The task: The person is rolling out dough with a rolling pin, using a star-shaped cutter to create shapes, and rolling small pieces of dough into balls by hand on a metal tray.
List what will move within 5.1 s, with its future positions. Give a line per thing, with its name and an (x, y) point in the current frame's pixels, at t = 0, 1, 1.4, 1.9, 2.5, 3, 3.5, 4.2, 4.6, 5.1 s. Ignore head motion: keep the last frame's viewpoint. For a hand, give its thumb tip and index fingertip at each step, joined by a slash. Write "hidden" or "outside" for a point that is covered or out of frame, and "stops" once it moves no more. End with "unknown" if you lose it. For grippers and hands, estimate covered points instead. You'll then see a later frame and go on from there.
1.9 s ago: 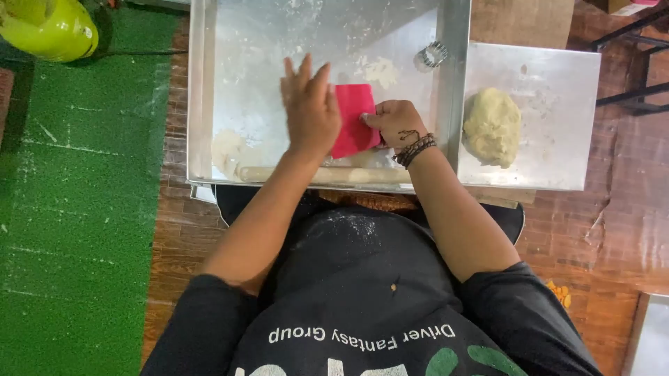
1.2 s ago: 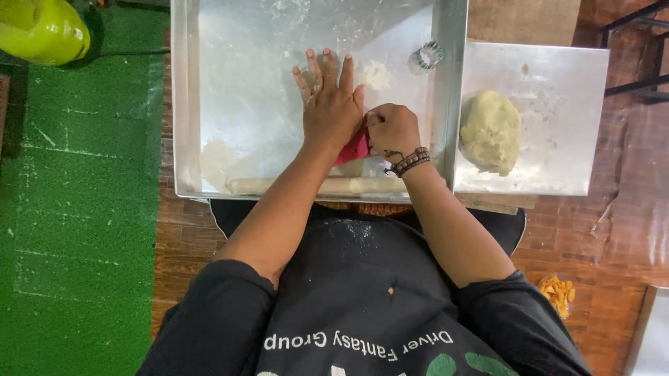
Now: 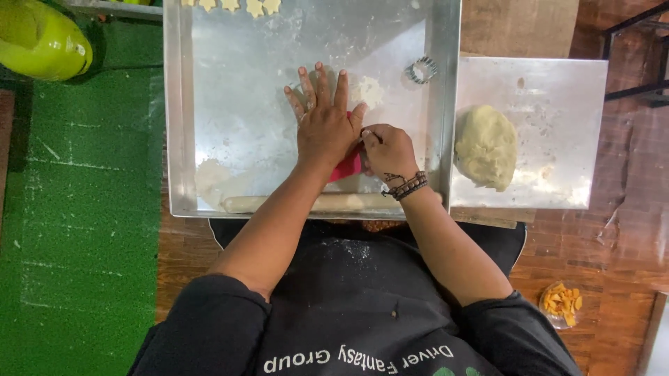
pink plastic dough scraper: (348, 159) (345, 120) (371, 90) (371, 90) (371, 90) (371, 90) (371, 90) (371, 90) (371, 90) (360, 86)
metal star-shaped cutter: hidden hidden (326, 146) (324, 148) (370, 130) (373, 139) stops
small piece of dough: hidden (319, 161) (319, 161) (319, 161) (319, 161) (326, 152) (325, 152) (374, 171) (389, 150) (389, 150)
left hand: (365, 106)/(342, 71) (303, 95)/(294, 64) (297, 141)/(300, 130) (298, 142)/(304, 133) (297, 142)/(309, 130) (301, 146)/(308, 128) (300, 145)/(307, 126) (296, 147)/(306, 128) stops
right hand: (370, 133)/(356, 144) (367, 138)/(367, 138) (376, 130)/(380, 130) (330, 158)/(329, 125) (370, 125)/(375, 114) (336, 126)/(330, 115) (333, 130)/(328, 128) (397, 159)/(385, 154) (390, 105)/(414, 83) (353, 121)/(391, 58)

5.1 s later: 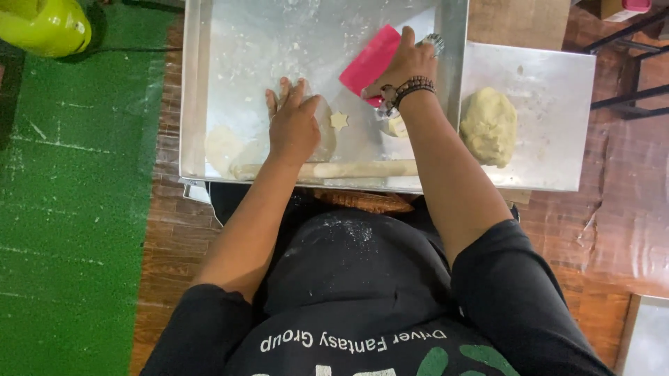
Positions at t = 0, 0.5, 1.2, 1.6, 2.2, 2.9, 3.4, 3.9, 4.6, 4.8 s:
pink plastic dough scraper: (374, 63) (380, 116) (373, 115) (374, 113) (366, 118) (363, 120) (362, 116) (363, 111) (349, 127) (352, 123)
right hand: (365, 97)/(405, 38) (397, 97)/(404, 90) (392, 93)/(396, 89) (393, 91)/(396, 85) (376, 94)/(381, 86) (373, 97)/(377, 91) (373, 92)/(377, 85) (378, 87)/(383, 80) (353, 106)/(360, 99) (356, 102)/(364, 94)

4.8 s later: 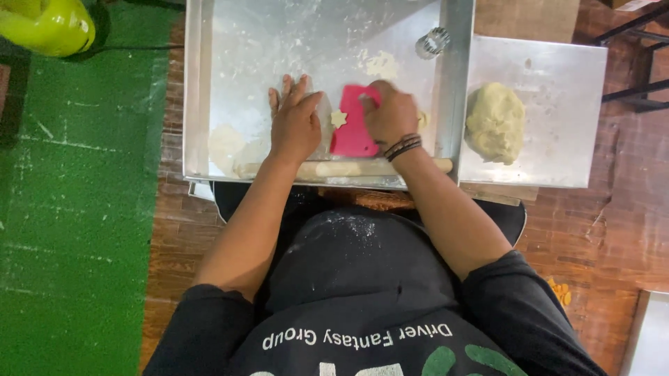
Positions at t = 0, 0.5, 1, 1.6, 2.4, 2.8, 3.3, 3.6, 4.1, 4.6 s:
pink plastic dough scraper: (355, 121) (352, 124) (360, 43) (346, 9) (327, 7) (326, 8) (327, 62) stops
small piece of dough: (421, 120) (421, 120) (421, 120) (421, 120) (421, 120) (421, 120) (421, 120) (421, 120) (455, 110) (492, 99)
star-shaped dough cookie: (338, 118) (335, 118) (347, 31) outside outside stops
left hand: (314, 112)/(322, 95) (308, 90)/(306, 69) (284, 57)/(273, 41) (286, 56)/(271, 37) (287, 56)/(272, 38) (287, 55)/(273, 39) (286, 54)/(275, 41) (286, 57)/(275, 44) (284, 57)/(276, 45) (316, 73)/(314, 60)
right hand: (359, 100)/(367, 91) (357, 97)/(360, 89) (376, 14)/(385, 10) outside outside outside (389, 35)/(387, 32) (361, 136)/(360, 122) (402, 136)/(400, 127) (488, 111)/(487, 102)

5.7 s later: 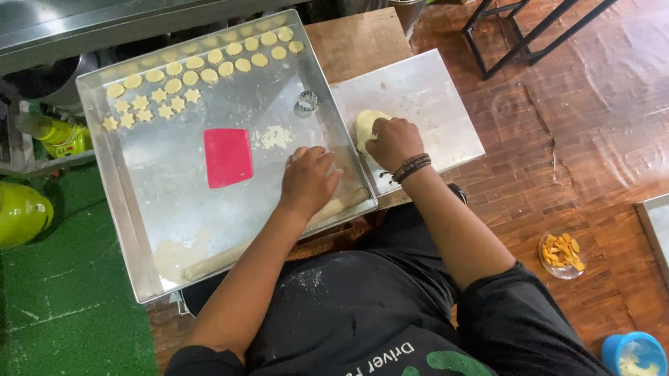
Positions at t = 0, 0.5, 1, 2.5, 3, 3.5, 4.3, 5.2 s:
left hand: (339, 172)/(333, 157) (372, 166)/(378, 127) (372, 155)/(376, 130) (250, 188)/(268, 161) (247, 175)/(276, 157) (237, 181)/(216, 147) (277, 192)/(271, 170) (271, 199)/(280, 174)
right hand: (370, 143)/(376, 135) (383, 136)/(379, 125) (387, 147)/(386, 139) (275, 204)/(273, 199) (265, 206)/(261, 201) (261, 209)/(257, 200) (287, 178)/(287, 172) (293, 187)/(291, 177)

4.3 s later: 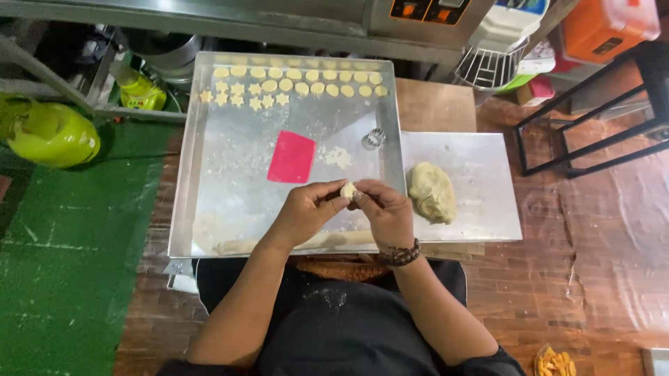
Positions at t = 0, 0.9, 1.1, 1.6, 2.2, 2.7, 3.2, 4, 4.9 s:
small piece of dough: (348, 190) (351, 199) (355, 200) (349, 197) (359, 195) (355, 204) (354, 202) (359, 198) (353, 199)
left hand: (345, 200)/(346, 180) (337, 204)/(353, 186) (341, 206)/(355, 189) (349, 207)/(346, 187) (352, 201)/(351, 188) (349, 195)/(347, 190) (355, 210)/(356, 190) (350, 208)/(359, 192) (355, 208)/(351, 191)
right hand: (355, 192)/(357, 187) (355, 201)/(357, 193) (359, 203)/(362, 197) (366, 204)/(362, 186) (364, 202)/(369, 188) (359, 212)/(367, 204) (355, 212)/(365, 205) (364, 202)/(373, 200) (369, 197)/(367, 197)

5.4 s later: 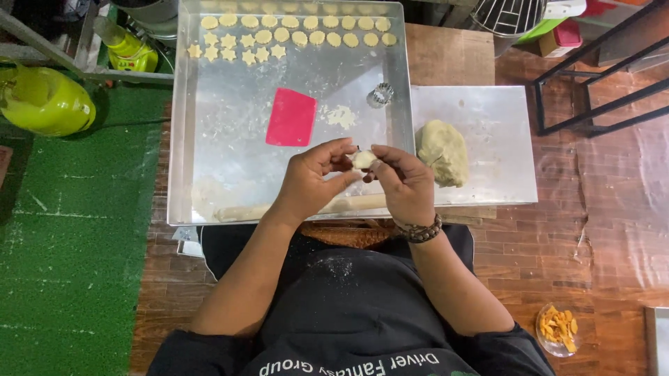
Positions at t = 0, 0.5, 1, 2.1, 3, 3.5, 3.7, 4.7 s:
small piece of dough: (363, 160) (356, 173) (357, 169) hidden hidden hidden hidden hidden
left hand: (358, 178)/(350, 142) (350, 173)/(352, 162) (338, 162)/(348, 155) (370, 207)/(370, 130) (404, 243)/(416, 162) (393, 208)/(387, 146) (398, 229)/(401, 155) (393, 221)/(395, 139)
right hand: (375, 162)/(373, 151) (360, 174)/(364, 162) (364, 170)/(369, 164) (424, 146)/(368, 108) (393, 148)/(354, 122) (393, 142)/(359, 119) (408, 147)/(382, 129) (416, 165)/(390, 144)

